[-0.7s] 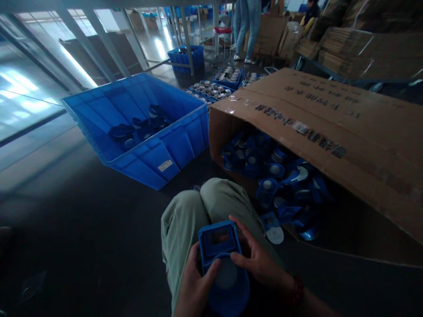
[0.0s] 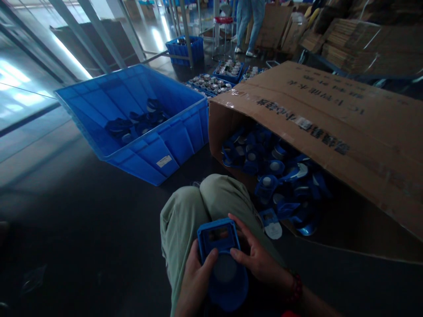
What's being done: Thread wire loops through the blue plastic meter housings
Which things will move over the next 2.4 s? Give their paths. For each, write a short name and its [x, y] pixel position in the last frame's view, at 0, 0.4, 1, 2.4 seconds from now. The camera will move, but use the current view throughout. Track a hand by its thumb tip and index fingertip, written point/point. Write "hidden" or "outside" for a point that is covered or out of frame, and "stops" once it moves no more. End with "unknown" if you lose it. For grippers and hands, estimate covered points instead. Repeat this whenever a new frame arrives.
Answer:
blue plastic meter housing: [223, 263] [224, 263] [224, 263] [226, 253]
right hand: [232, 251]/[231, 216] [231, 255]/[231, 217] [231, 255]/[231, 217] [229, 241]/[233, 210]

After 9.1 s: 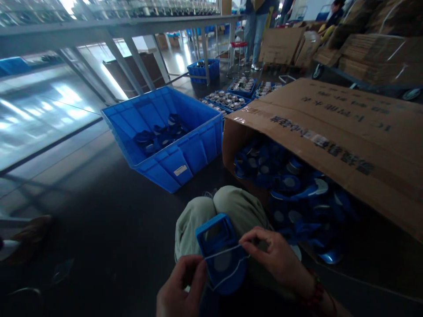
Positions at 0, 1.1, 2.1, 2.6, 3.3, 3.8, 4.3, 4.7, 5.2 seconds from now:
thin white wire loop: [223, 263] [226, 245] [226, 244] [224, 248] [229, 255] [233, 261] [239, 271] [233, 262] [228, 249]
right hand: [241, 243]/[239, 247] [238, 242]/[239, 246] [237, 231]/[239, 235] [239, 232]/[239, 236] [253, 257]/[248, 250] [242, 258]/[239, 257] [243, 263]/[242, 266] [247, 251]/[250, 257] [245, 246]/[243, 247]

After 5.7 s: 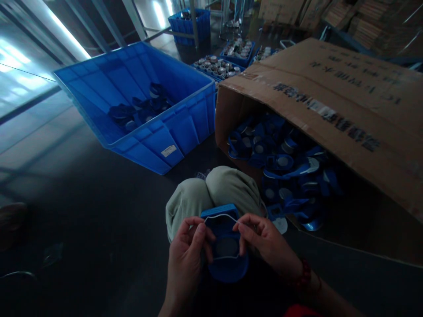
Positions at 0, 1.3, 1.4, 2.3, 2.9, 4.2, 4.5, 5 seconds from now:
thin white wire loop: [223, 234] [210, 175] [209, 164] [215, 190] [219, 206] [219, 220] stops
left hand: [205, 223]/[205, 224] [196, 171]/[198, 171] [196, 179]/[198, 176] [202, 183]/[202, 185] [199, 206]/[199, 202] [205, 219]/[203, 224] stops
right hand: [237, 224]/[232, 231] [223, 172]/[221, 172] [230, 177]/[225, 175] [228, 179]/[228, 182] [233, 199]/[233, 205] [236, 211]/[239, 218] [235, 210]/[239, 217] [233, 209]/[231, 210]

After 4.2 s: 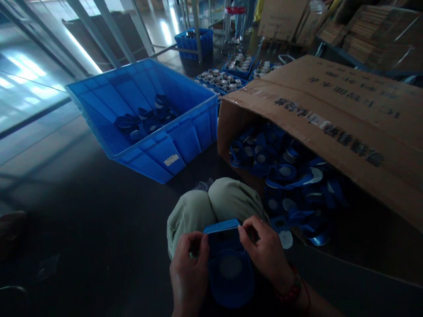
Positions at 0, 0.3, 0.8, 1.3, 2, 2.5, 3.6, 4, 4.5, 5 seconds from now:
blue plastic meter housing: [229, 262] [228, 262] [229, 262] [230, 261] [230, 261] [230, 263] [232, 267] [231, 269] [231, 272] [235, 282]
left hand: [207, 235]/[205, 240] [208, 235]/[205, 240] [204, 235]/[203, 239] [222, 231]/[224, 230] [230, 227]/[232, 228] [233, 226]/[233, 228] [236, 226]/[230, 231] [237, 230]/[231, 230] [237, 235]/[233, 231] [238, 250]/[234, 242]
right hand: [240, 226]/[243, 234] [239, 226]/[243, 233] [237, 224]/[235, 225] [237, 223]/[235, 224] [240, 228]/[234, 224] [238, 235]/[234, 224] [246, 238]/[239, 227] [242, 240]/[238, 228] [243, 246]/[238, 234] [246, 256]/[241, 245]

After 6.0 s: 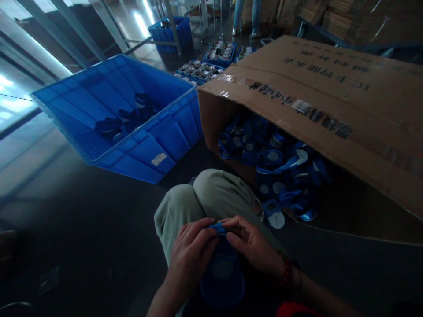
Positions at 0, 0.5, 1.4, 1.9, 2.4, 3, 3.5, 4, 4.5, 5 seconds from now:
blue plastic meter housing: [221, 263] [220, 262] [221, 262] [221, 267] [222, 269] [222, 268] [224, 270] [224, 272] stops
left hand: [214, 238]/[218, 233] [216, 235]/[219, 231] [215, 230]/[216, 231] [205, 240]/[208, 239] [202, 242]/[202, 241] [195, 238]/[200, 238] [196, 241]/[199, 235] [211, 237]/[206, 235] [196, 246]/[200, 240] [204, 274]/[196, 237]
right hand: [226, 236]/[222, 228] [225, 233]/[222, 227] [223, 232]/[222, 228] [223, 233]/[217, 231] [222, 231]/[223, 231] [220, 226]/[223, 228] [220, 228]/[223, 230] [219, 233]/[222, 235] [221, 229]/[223, 230] [237, 252]/[226, 222]

